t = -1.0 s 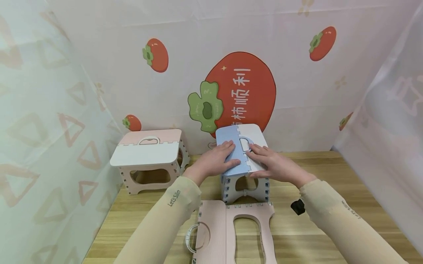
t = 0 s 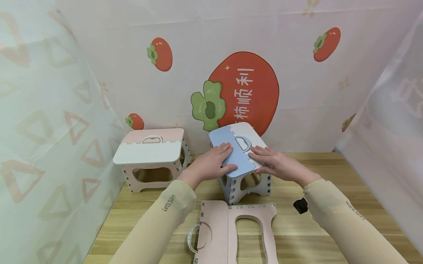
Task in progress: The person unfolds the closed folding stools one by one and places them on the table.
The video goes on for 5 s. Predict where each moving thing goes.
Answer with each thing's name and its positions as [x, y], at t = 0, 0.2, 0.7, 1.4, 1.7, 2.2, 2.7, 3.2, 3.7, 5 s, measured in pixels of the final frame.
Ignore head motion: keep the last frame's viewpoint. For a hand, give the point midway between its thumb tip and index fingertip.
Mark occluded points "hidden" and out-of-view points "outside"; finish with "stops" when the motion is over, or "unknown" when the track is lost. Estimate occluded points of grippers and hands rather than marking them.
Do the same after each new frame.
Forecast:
blue and white folding stool: [242, 160] [242, 160] [245, 161] [247, 161] [245, 162] [242, 162] [239, 163] [237, 163] [236, 163] [224, 160]
left hand: [231, 158] [231, 160] [234, 164] [240, 167] [240, 170] [239, 171] [236, 170] [232, 164] [229, 159] [221, 157]
right hand: [251, 165] [253, 165] [260, 164] [260, 164] [256, 166] [253, 167] [251, 167] [250, 166] [249, 166] [245, 162]

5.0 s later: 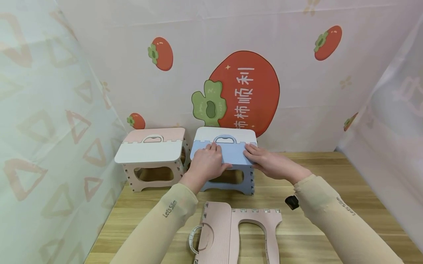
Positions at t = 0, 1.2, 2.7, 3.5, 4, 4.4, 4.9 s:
left hand: [222, 157] [215, 155] [205, 164] [193, 210] [189, 227] [188, 235] [192, 241]
right hand: [246, 161] [239, 157] [252, 162] [258, 194] [260, 207] [271, 215] [273, 227]

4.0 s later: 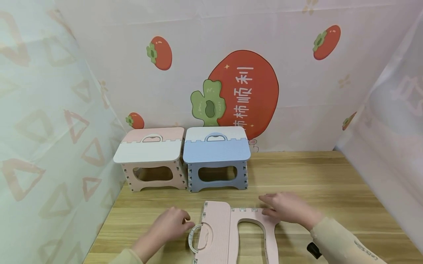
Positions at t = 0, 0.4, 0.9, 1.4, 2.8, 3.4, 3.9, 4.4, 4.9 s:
pink and white folding stool: [235, 235] [235, 236] [235, 236] [239, 234] [252, 230] [254, 230] [254, 230] [253, 228] [252, 226]
left hand: [188, 226] [188, 235] [191, 240] [197, 238] [211, 231] [212, 229] [212, 229] [212, 228] [212, 225]
right hand: [259, 206] [270, 214] [272, 226] [275, 226] [276, 220] [267, 248] [271, 261] stops

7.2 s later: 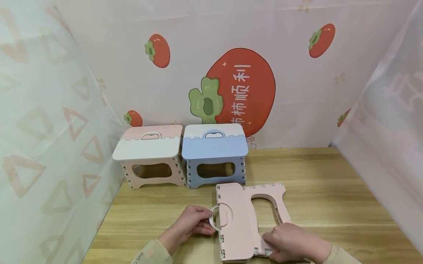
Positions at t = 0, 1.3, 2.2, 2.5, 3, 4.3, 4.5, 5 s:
pink and white folding stool: [250, 221] [252, 217] [254, 214] [254, 214] [257, 212] [266, 207] stops
left hand: [211, 216] [213, 207] [215, 202] [216, 201] [220, 200] [228, 189] [228, 188] [230, 184]
right hand: [270, 253] [271, 252] [273, 249] [274, 247] [277, 247] [283, 241] stops

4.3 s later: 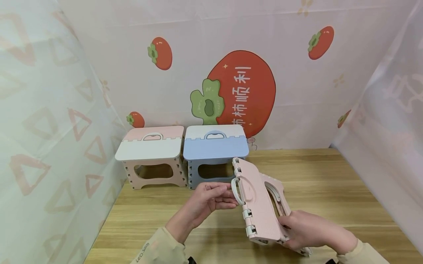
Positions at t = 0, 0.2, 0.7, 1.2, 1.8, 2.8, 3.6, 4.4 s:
pink and white folding stool: [266, 206] [267, 206] [269, 204] [272, 203] [276, 201] [279, 196] [279, 190] [281, 187]
left hand: [229, 188] [229, 187] [231, 184] [237, 183] [245, 180] [253, 172] [258, 166] [264, 160]
right hand: [283, 241] [284, 240] [286, 239] [289, 238] [291, 237] [291, 230] [286, 222] [285, 220]

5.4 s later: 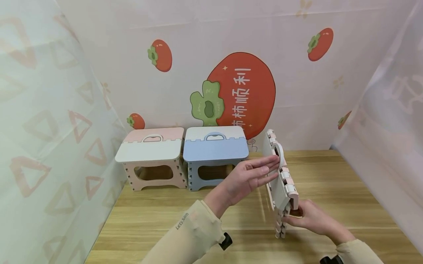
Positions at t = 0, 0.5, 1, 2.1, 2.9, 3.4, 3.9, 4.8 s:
left hand: [271, 164] [265, 173] [268, 196] [283, 210] stops
right hand: [280, 216] [278, 214] [279, 214] [278, 213] [278, 212] [283, 214] [285, 214] [292, 214]

